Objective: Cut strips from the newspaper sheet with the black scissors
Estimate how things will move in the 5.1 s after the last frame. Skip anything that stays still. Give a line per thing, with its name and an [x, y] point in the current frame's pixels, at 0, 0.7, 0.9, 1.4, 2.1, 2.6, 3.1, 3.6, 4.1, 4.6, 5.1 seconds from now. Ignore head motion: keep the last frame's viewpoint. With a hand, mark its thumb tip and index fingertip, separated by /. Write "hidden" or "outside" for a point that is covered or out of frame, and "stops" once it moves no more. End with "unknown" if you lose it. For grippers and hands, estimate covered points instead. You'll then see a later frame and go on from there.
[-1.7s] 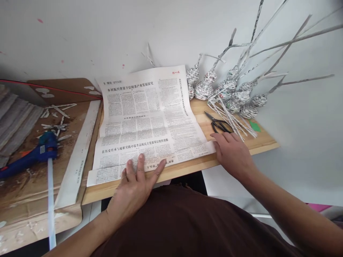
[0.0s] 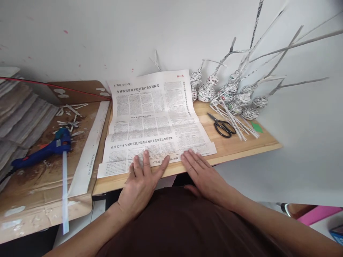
printed newspaper sheet: [154, 121] [155, 121] [154, 120] [154, 123] [155, 121] [156, 122] [157, 125] [160, 117] [161, 115] [163, 122] [164, 122]
left hand: [150, 172]/[170, 157] [118, 185]/[119, 165] [125, 183]/[129, 163] [138, 185]/[133, 164] [112, 178]/[125, 160] [100, 166]/[114, 152] [93, 170]/[113, 155] [90, 162]/[103, 145] [95, 149]/[60, 127] [154, 169]/[155, 160] [155, 166]/[152, 155]
right hand: [185, 181]/[181, 156] [190, 171]/[183, 156] [182, 174]/[175, 158] [180, 174]/[173, 158] [205, 166]/[201, 151] [202, 167]/[195, 158] [194, 102]/[199, 94] [206, 97]/[206, 98] [206, 107]/[204, 109] [204, 117]/[206, 110] [197, 170]/[194, 178]

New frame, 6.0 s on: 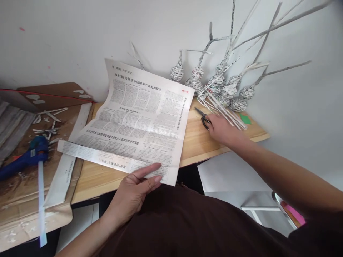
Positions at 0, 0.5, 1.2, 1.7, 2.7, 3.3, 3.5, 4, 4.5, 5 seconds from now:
black scissors: [205, 119] [200, 134] [201, 180] [202, 176] [194, 174] [193, 173] [192, 173] [194, 174] [187, 173] [180, 171]
left hand: [161, 177]/[158, 165] [160, 179]/[158, 166] [166, 187]/[169, 176] [171, 193]/[178, 178] [170, 193]/[178, 179] [170, 192]/[178, 178] [170, 192]/[178, 177] [149, 182]/[153, 171] stops
right hand: [207, 124]/[203, 121] [207, 140]/[206, 132] [199, 195]/[208, 193] [202, 192]/[212, 193] [198, 192]/[208, 191] [197, 193]/[208, 190] [198, 194]/[208, 189] [200, 192]/[212, 188] [193, 189]/[204, 189] [185, 186]/[198, 188]

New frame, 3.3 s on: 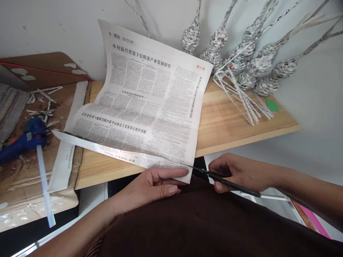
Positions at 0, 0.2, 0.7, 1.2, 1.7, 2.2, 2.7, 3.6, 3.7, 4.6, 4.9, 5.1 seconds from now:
black scissors: [217, 178] [214, 176] [216, 177] [211, 177] [204, 175] [214, 176] [203, 172] [186, 169] [185, 168] [184, 173] stops
left hand: [180, 189]/[188, 172] [179, 189]/[188, 171] [156, 174]/[159, 162] [152, 174]/[157, 160] [154, 175]/[158, 162] [151, 174]/[156, 161] [151, 174]/[157, 162] [159, 170]/[159, 159] [159, 170]/[159, 160] [157, 172]/[159, 161] [150, 165]/[151, 155] [143, 162]/[144, 153]
right hand: [212, 192]/[222, 187] [212, 192]/[222, 186] [213, 190]/[226, 184] [208, 188]/[217, 186] [198, 184]/[211, 184] [210, 185]/[224, 188] [199, 184]/[208, 188] [185, 181]/[194, 185] [183, 183]/[192, 187] [186, 189]/[197, 186] stops

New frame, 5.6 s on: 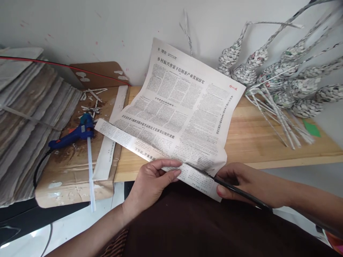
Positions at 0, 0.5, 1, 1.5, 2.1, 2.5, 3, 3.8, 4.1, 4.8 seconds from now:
printed newspaper sheet: [180, 119] [178, 118] [176, 117] [176, 119] [176, 121] [176, 120] [177, 125] [178, 127] [179, 126] [181, 126]
black scissors: [226, 185] [226, 188] [232, 186] [241, 183] [239, 188] [226, 180] [211, 180] [210, 186] [210, 183] [217, 178]
left hand: [182, 172]/[179, 164] [181, 172]/[179, 165] [180, 169]/[178, 163] [179, 170]/[177, 165] [178, 171]/[177, 166] [178, 172]/[176, 166] [181, 178]/[179, 170] [182, 180]/[179, 172] [183, 179]/[181, 171] [172, 169]/[170, 163]

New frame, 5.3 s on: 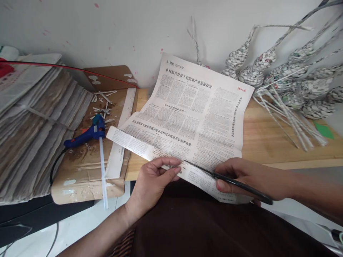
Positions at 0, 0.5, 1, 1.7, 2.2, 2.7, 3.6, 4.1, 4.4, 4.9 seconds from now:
printed newspaper sheet: [190, 125] [190, 127] [191, 128] [192, 129] [196, 126] [197, 127] [195, 128] stops
black scissors: [226, 179] [218, 175] [218, 177] [213, 174] [224, 172] [222, 173] [215, 172] [208, 170] [208, 171] [205, 169]
left hand: [181, 168]/[179, 163] [185, 171]/[182, 164] [186, 173]/[184, 166] [182, 169]/[181, 164] [173, 164]/[171, 159] [173, 165]/[170, 158] [173, 165]/[171, 161] [172, 168]/[171, 163] [172, 167]/[171, 163] [174, 170]/[174, 164]
right hand: [214, 191]/[230, 192] [205, 186]/[221, 188] [202, 188]/[220, 187] [203, 186]/[216, 187] [214, 187]/[221, 183] [212, 187]/[227, 183] [203, 184]/[223, 177] [195, 185]/[217, 175] [198, 187]/[219, 175] [191, 183]/[211, 173]

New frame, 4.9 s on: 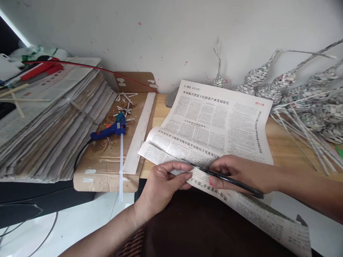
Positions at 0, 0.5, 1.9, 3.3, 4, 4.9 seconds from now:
printed newspaper sheet: [214, 137] [214, 137] [214, 135] [208, 134] [203, 134] [199, 133]
black scissors: [222, 177] [220, 176] [211, 174] [198, 170] [185, 166] [172, 161]
left hand: [192, 174]/[191, 169] [192, 173]/[191, 168] [170, 161]/[168, 158] [163, 163]/[162, 160] [160, 165]/[160, 161] [154, 166]/[155, 162]
right hand: [208, 189]/[228, 182] [205, 187]/[222, 182] [200, 184]/[215, 179] [185, 183]/[200, 179] [172, 180]/[192, 170] [154, 174]/[179, 165]

